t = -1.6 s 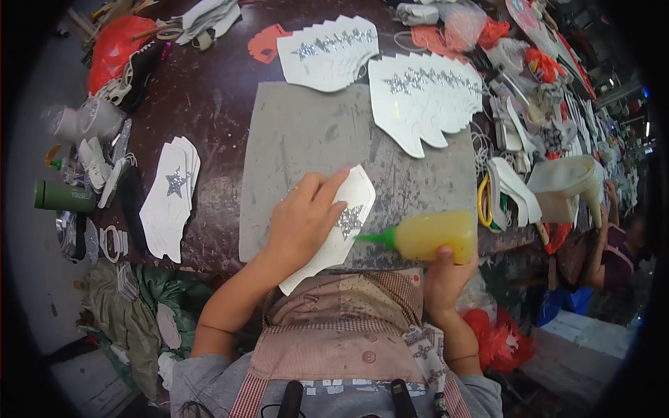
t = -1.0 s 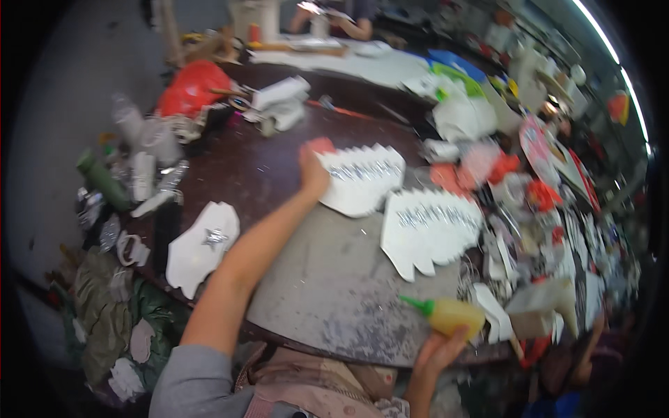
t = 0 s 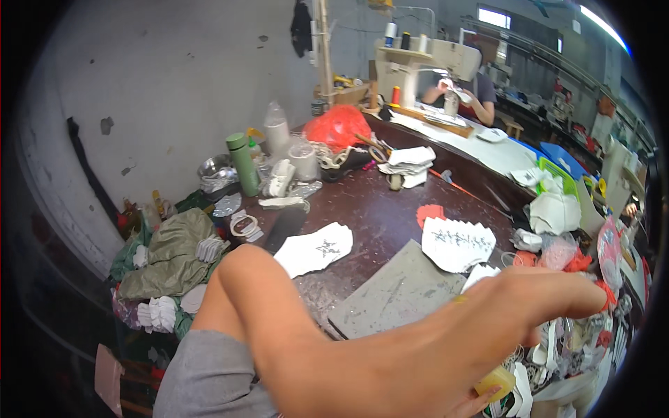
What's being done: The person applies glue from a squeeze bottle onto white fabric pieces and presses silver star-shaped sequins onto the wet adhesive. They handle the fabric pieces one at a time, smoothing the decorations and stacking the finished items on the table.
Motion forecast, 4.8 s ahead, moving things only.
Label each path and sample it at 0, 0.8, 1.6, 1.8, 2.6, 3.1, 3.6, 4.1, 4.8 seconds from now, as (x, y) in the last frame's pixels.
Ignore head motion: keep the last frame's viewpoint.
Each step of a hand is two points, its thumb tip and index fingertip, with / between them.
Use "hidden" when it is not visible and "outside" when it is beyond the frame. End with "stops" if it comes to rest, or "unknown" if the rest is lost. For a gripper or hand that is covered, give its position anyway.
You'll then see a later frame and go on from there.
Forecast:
yellow glue squeeze bottle with green nozzle: (495, 382) hidden (467, 358) (466, 355) (485, 382) (483, 378) (477, 352) (465, 364) (492, 383)
white fabric piece with silver star: (314, 252) (314, 252) (314, 252) (314, 252) (322, 249) (379, 315) (391, 343) stops
left hand: outside/(571, 331) (480, 382)/(558, 288) (454, 369)/(514, 252) (439, 371)/(487, 252) (324, 253)/(317, 233) (376, 303)/(386, 290) (389, 345)/(407, 342) (391, 346)/(408, 342) (385, 347)/(411, 345)
right hand: (493, 389)/(498, 380) (499, 389)/(504, 377) (503, 395)/(508, 386) (502, 383)/(504, 371) (492, 391)/(501, 384) (495, 383)/(497, 374) (488, 350)/(489, 349) (478, 364)/(477, 363) (504, 390)/(504, 378)

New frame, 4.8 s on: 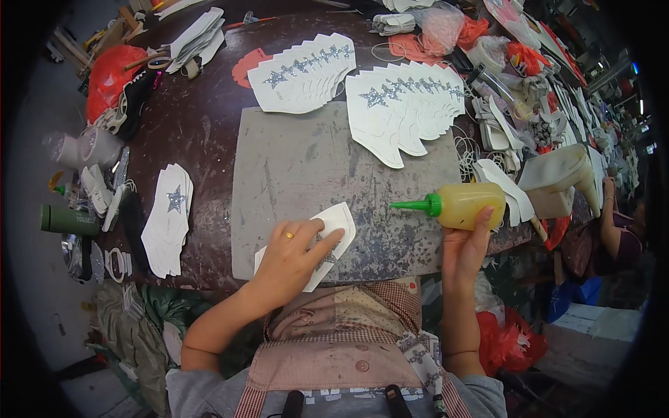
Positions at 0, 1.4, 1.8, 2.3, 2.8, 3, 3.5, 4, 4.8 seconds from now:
yellow glue squeeze bottle with green nozzle: (467, 206) (423, 201) (419, 207) (407, 224) (410, 232) (409, 232) (464, 193) stops
white fabric piece with silver star: (317, 247) (318, 232) (315, 230) (315, 233) (315, 232) (314, 230) (259, 91) stops
left hand: (315, 254)/(340, 232) (322, 218)/(297, 163) (323, 219)/(298, 163) (322, 218)/(294, 164) (322, 216)/(291, 161) (318, 213)/(289, 158) (246, 92)/(206, 77) (181, 128)/(183, 113) (176, 214)/(158, 204)
right hand: (490, 211)/(477, 191) (441, 198)/(436, 188) (435, 204)/(436, 193) (419, 223)/(421, 206) (424, 236)/(424, 214) (420, 238)/(429, 215) (486, 199)/(475, 182) (486, 206)/(476, 187) (487, 205)/(477, 186)

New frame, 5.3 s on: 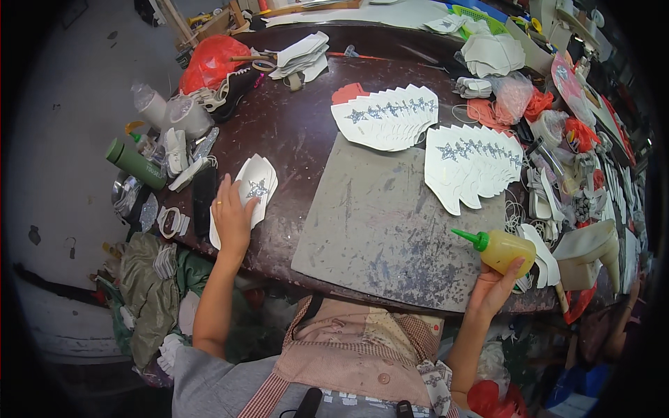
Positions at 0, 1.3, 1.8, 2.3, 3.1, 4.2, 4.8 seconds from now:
yellow glue squeeze bottle with green nozzle: (506, 252) (470, 273) (466, 249) (465, 263) (440, 289) (494, 259) (498, 260)
white fabric piece with silver star: (249, 199) (367, 267) (376, 257) (378, 257) (378, 257) (347, 127) (347, 127)
white fabric piece with silver star: hidden (255, 198) (255, 198) (255, 198) (255, 198) (255, 198) (288, 190)
left hand: (251, 198)/(238, 184) (358, 268)/(375, 250) (371, 255)/(381, 236) (371, 254)/(381, 236) (372, 254)/(380, 237) (263, 158)/(245, 131) (271, 186)/(264, 167)
right hand: (523, 260)/(517, 244) (488, 274)/(484, 260) (480, 248)/(480, 242) (480, 265)/(478, 255) (448, 296)/(458, 280) (512, 267)/(510, 252) (517, 266)/(514, 251)

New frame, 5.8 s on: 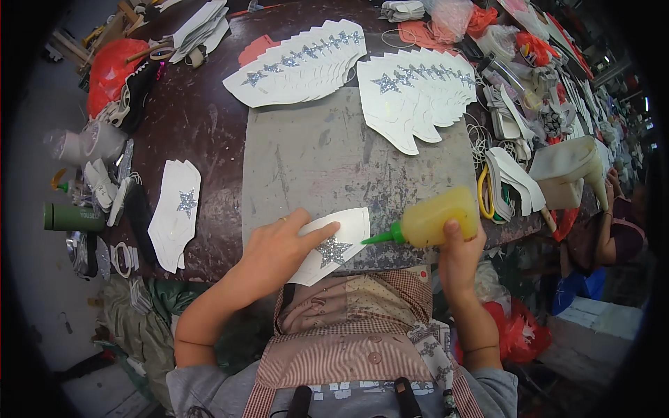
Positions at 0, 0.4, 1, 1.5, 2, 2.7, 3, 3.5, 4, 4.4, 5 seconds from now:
yellow glue squeeze bottle with green nozzle: (436, 218) (441, 206) (432, 204) (407, 239) (449, 207) (468, 192) (466, 192) (472, 192) (441, 183) (434, 221) (427, 199)
white fabric piece with silver star: (324, 247) (324, 226) (329, 227) (328, 225) (326, 235) (246, 108) stops
white fabric piece with silver star: (175, 214) (175, 214) (175, 214) (175, 214) (175, 214) (175, 214) (175, 214) (320, 252) (327, 243) (328, 243) (329, 223)
left hand: (306, 244)/(338, 225) (314, 232)/(319, 209) (316, 235)/(321, 210) (314, 235)/(322, 210) (306, 230)/(312, 201) (218, 125)/(183, 107) (185, 205)/(163, 195) (299, 238)/(319, 212) (309, 244)/(342, 227) (311, 244)/(342, 224) (315, 230)/(326, 207)
right hand: (453, 219)/(450, 204) (460, 211)/(454, 194) (450, 204)/(444, 187) (421, 238)/(427, 215) (471, 215)/(463, 194) (493, 201)/(488, 182) (489, 200)/(484, 180) (494, 197)/(483, 177) (461, 179)/(453, 172) (456, 220)/(450, 205) (445, 196)/(442, 182)

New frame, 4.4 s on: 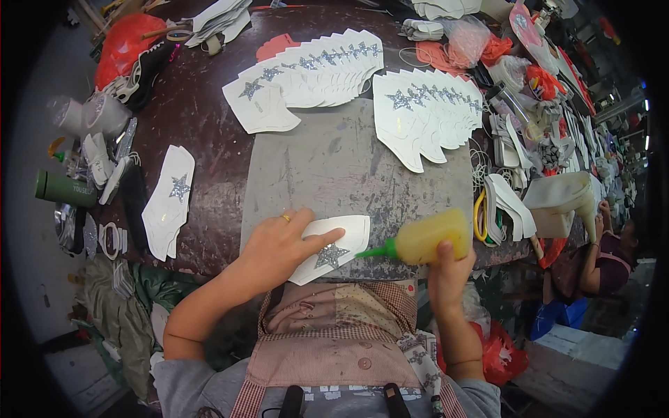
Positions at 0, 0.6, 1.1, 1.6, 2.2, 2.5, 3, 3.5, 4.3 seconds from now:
yellow glue squeeze bottle with green nozzle: (430, 237) (425, 216) (426, 225) (410, 245) (473, 211) (468, 210) (461, 212) (469, 214) (432, 198)
white fabric piece with silver star: (325, 249) (328, 229) (329, 229) (330, 229) (263, 189) (247, 123) stops
white fabric piece with silver star: (168, 202) (168, 202) (168, 202) (168, 202) (168, 202) (168, 202) (168, 202) (175, 189) (312, 246)
left hand: (308, 248)/(341, 232) (313, 235)/(327, 213) (312, 236)/(327, 212) (314, 236)/(328, 212) (244, 183)/(221, 135) (234, 120)/(206, 114) (175, 193)/(154, 175) (167, 193)/(154, 188) (315, 246)/(336, 230)
right hand: (451, 238)/(446, 223) (443, 215)/(441, 201) (445, 226)/(439, 212) (424, 255)/(427, 230) (491, 223)/(485, 201) (488, 221)/(484, 201) (483, 223)/(481, 203) (490, 225)/(483, 202) (449, 194)/(443, 186)

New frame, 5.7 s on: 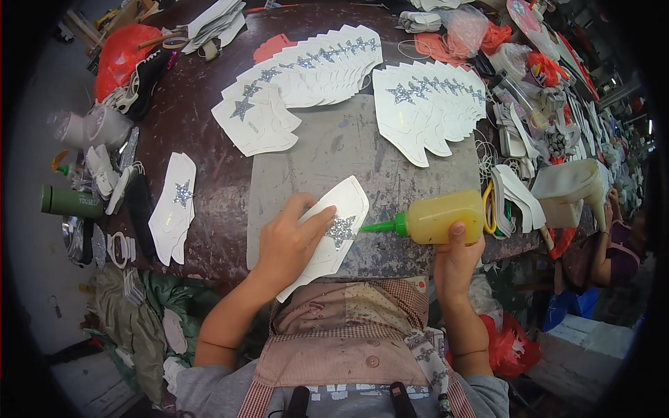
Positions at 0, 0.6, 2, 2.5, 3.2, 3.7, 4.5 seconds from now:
yellow glue squeeze bottle with green nozzle: (442, 218) (423, 235) (469, 211) (475, 210) (452, 191) (446, 197) (446, 204)
white fabric piece with silver star: (328, 234) (329, 233) (242, 145) stops
white fabric piece with silver star: (172, 208) (172, 208) (172, 208) (177, 189) (331, 249) (332, 250) (338, 232)
left hand: (327, 224)/(334, 209) (328, 224)/(333, 209) (181, 187)/(153, 166) (179, 200)/(164, 190) (335, 249)/(352, 228) (334, 248)/(350, 227) (337, 225)/(339, 206)
right hand: (457, 224)/(451, 207) (428, 249)/(438, 221) (487, 217)/(484, 201) (495, 217)/(488, 200) (470, 188)/(464, 177) (463, 194)/(456, 188) (460, 207)/(458, 196)

